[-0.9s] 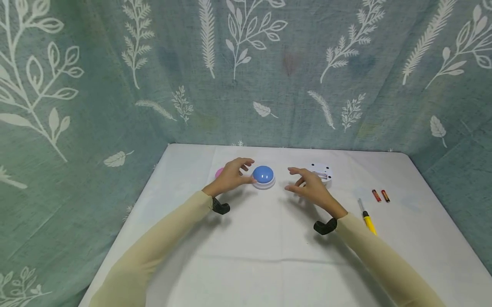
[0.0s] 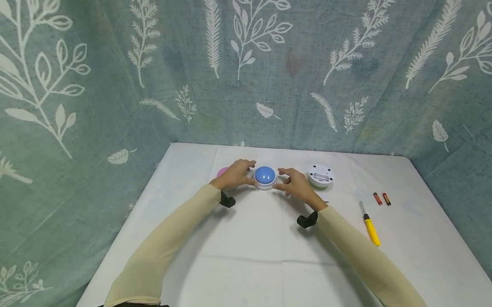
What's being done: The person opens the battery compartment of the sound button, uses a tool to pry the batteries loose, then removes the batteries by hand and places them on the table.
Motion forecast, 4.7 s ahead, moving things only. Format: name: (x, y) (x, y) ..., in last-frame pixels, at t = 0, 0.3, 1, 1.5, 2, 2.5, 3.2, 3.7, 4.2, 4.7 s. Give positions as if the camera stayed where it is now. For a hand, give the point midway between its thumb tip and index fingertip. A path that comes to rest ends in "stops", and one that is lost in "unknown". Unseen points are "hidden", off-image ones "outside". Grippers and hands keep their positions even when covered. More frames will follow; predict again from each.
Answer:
blue sound button: (265, 177) (264, 177) (264, 178) (267, 177) (268, 184) (267, 188) (267, 194) stops
left hand: (248, 173) (249, 174) (251, 178) (254, 177) (255, 183) (252, 189) (251, 193) (250, 197) (254, 201) (257, 199)
right hand: (266, 177) (264, 179) (261, 179) (263, 178) (266, 185) (267, 186) (268, 193) (268, 195) (264, 192) (260, 196)

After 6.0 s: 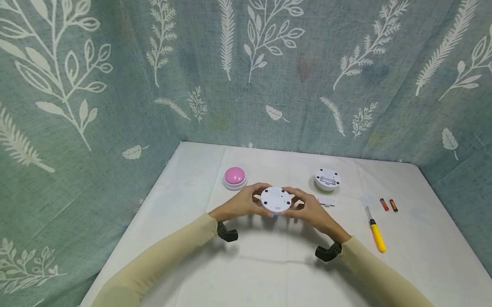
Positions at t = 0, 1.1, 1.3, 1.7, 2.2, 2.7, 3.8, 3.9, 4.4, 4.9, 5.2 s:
white battery cover: (276, 206) (274, 210) (274, 210) (274, 211) (273, 211) (272, 209) (271, 210) (271, 210) (272, 208) (293, 206) (308, 206)
right hand: (273, 201) (272, 205) (270, 210) (267, 214) (267, 216) (267, 214) (267, 213) (268, 212) (269, 211) (284, 207) (300, 208)

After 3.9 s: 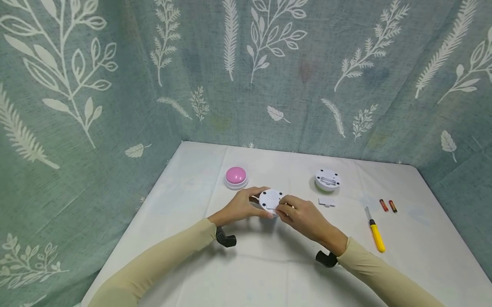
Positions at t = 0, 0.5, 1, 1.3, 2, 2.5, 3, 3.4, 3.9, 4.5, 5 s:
white battery cover: (273, 209) (274, 207) (295, 205) (309, 205) (319, 208) (321, 209) stops
right hand: (269, 211) (270, 210) (286, 206) (301, 207) (315, 213) (317, 215) (319, 213) (329, 214) (335, 218) (346, 223) (355, 228)

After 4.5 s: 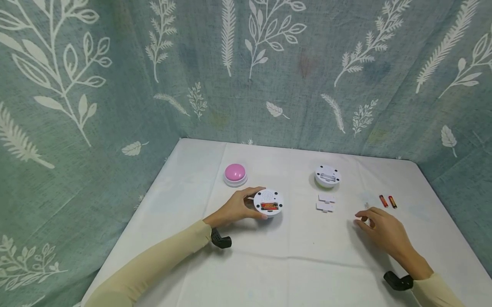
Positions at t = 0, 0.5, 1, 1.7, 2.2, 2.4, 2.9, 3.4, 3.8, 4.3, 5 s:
yellow-handled screwdriver: (375, 225) (375, 225) (376, 228) (374, 223) (371, 219) (367, 216) (356, 212) (344, 209) (333, 206) (324, 205) (309, 210)
right hand: (346, 220) (355, 225) (362, 228) (369, 230) (366, 223) (362, 220) (348, 215) (335, 212) (327, 210) (317, 209) (301, 213)

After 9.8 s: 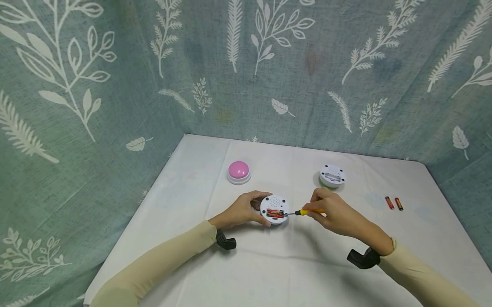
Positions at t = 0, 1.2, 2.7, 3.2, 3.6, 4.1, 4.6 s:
yellow-handled screwdriver: (304, 212) (302, 210) (311, 204) (302, 211) (301, 209) (302, 216) (307, 212)
red and black battery: (275, 211) (289, 209) (286, 208) (286, 209) (286, 209) (286, 207) (285, 202)
right hand: (296, 213) (293, 213) (303, 205) (294, 212) (292, 211) (295, 217) (299, 213)

